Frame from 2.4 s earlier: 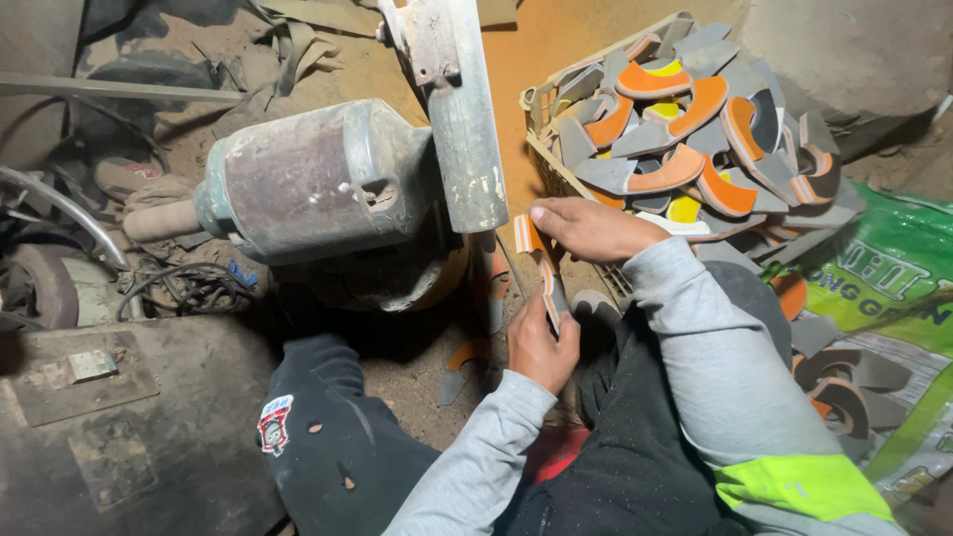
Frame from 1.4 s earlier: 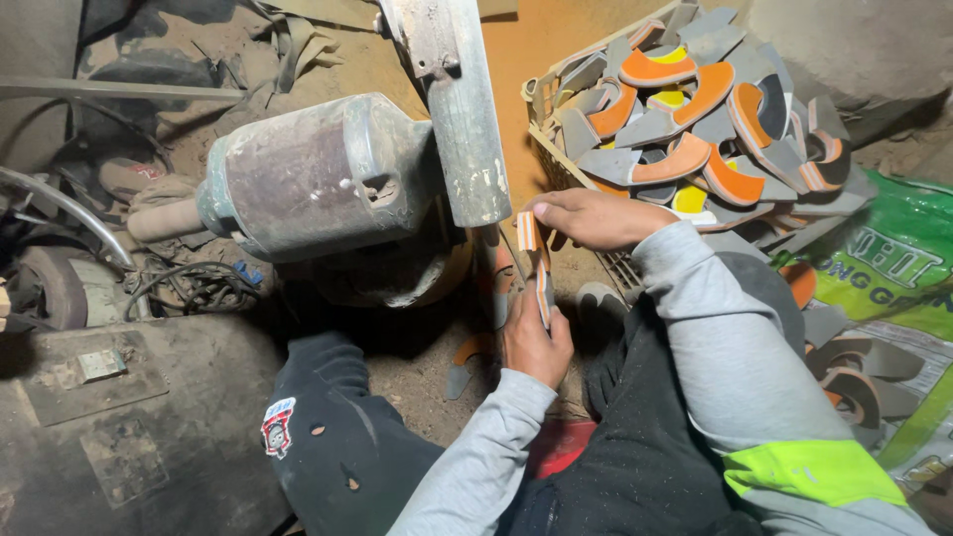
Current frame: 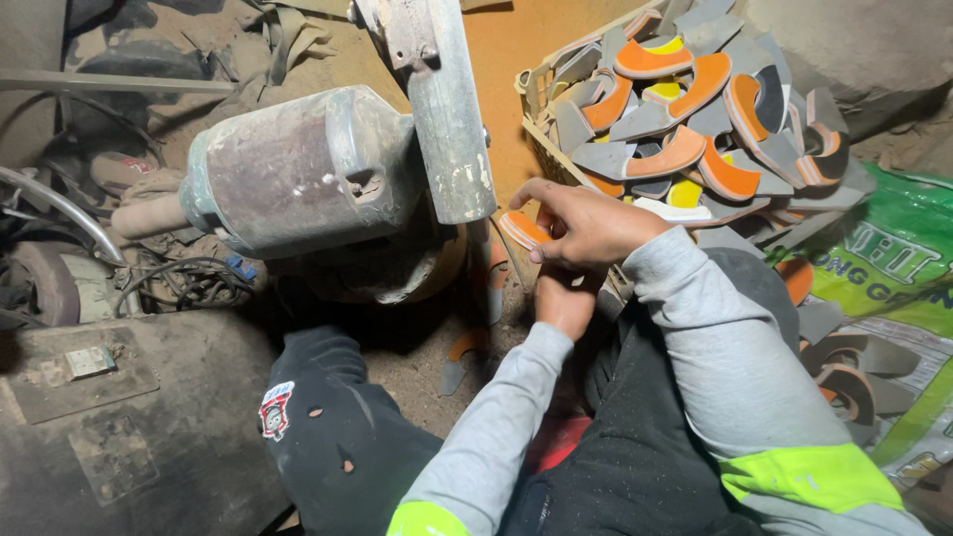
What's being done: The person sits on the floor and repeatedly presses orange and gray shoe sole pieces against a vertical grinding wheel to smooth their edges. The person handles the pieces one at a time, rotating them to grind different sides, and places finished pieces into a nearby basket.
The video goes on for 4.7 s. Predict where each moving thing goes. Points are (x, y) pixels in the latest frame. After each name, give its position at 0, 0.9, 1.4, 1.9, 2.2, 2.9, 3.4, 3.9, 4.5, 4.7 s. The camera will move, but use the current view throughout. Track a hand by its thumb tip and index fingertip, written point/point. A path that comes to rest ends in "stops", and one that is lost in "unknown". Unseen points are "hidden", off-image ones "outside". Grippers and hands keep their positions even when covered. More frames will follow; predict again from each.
orange and gray sole piece stack: (536, 241) (530, 224) (523, 216) (516, 232) (518, 241) (516, 239) (517, 238) (518, 234) (523, 243) (552, 263)
left hand: (605, 263)/(589, 253) (554, 214)/(578, 187) (608, 244)/(593, 224) (577, 281)/(580, 264) (558, 281)/(560, 268) (522, 271)/(543, 272) (513, 259)/(531, 250) (510, 248)/(535, 254) (567, 278)/(569, 267) (604, 300)/(575, 276)
right hand: (531, 260)/(518, 209) (530, 243)/(501, 200) (521, 239)/(502, 191) (516, 211)/(511, 181) (513, 206)/(516, 176) (512, 193)/(531, 183) (506, 185)/(532, 180) (496, 176)/(533, 179) (514, 209)/(510, 182) (551, 249)/(512, 233)

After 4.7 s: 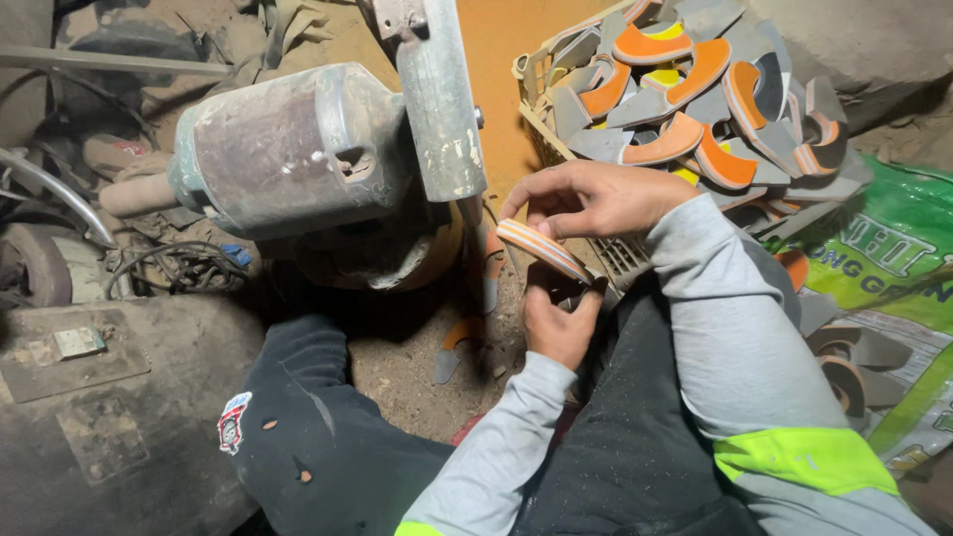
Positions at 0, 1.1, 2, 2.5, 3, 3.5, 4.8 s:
orange and gray sole piece stack: (546, 250) (514, 212) (513, 206) (506, 223) (506, 217) (510, 211) (563, 216)
left hand: (598, 289)/(570, 264) (592, 234)/(607, 216) (584, 252)/(592, 228) (542, 259)/(555, 233) (521, 246)/(530, 226) (517, 235)/(518, 217) (634, 233)/(637, 229)
right hand: (545, 235)/(507, 219) (521, 218)/(518, 187) (514, 199)/(527, 176) (513, 179)/(529, 177) (499, 155)/(523, 161) (499, 135)/(521, 145) (571, 221)/(555, 179)

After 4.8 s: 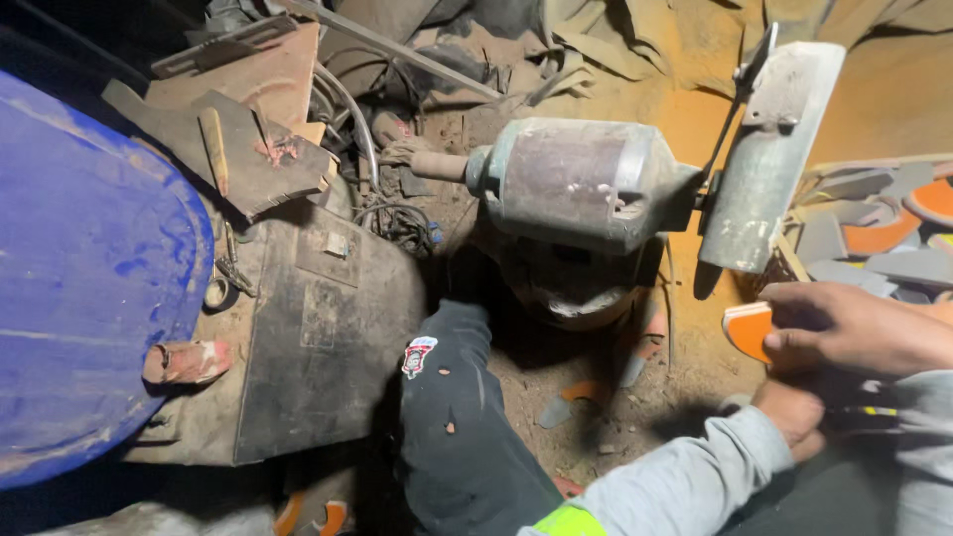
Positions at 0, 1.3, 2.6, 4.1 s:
orange and gray sole piece stack: (756, 333) (715, 332) (713, 301) (718, 290)
left hand: (841, 390)/(847, 388) (741, 384)/(742, 379) (748, 342)/(760, 343) (732, 313)/(733, 321)
right hand: (765, 343)/(763, 294) (736, 315)/(745, 311) (717, 259)/(738, 265) (721, 233)/(745, 241)

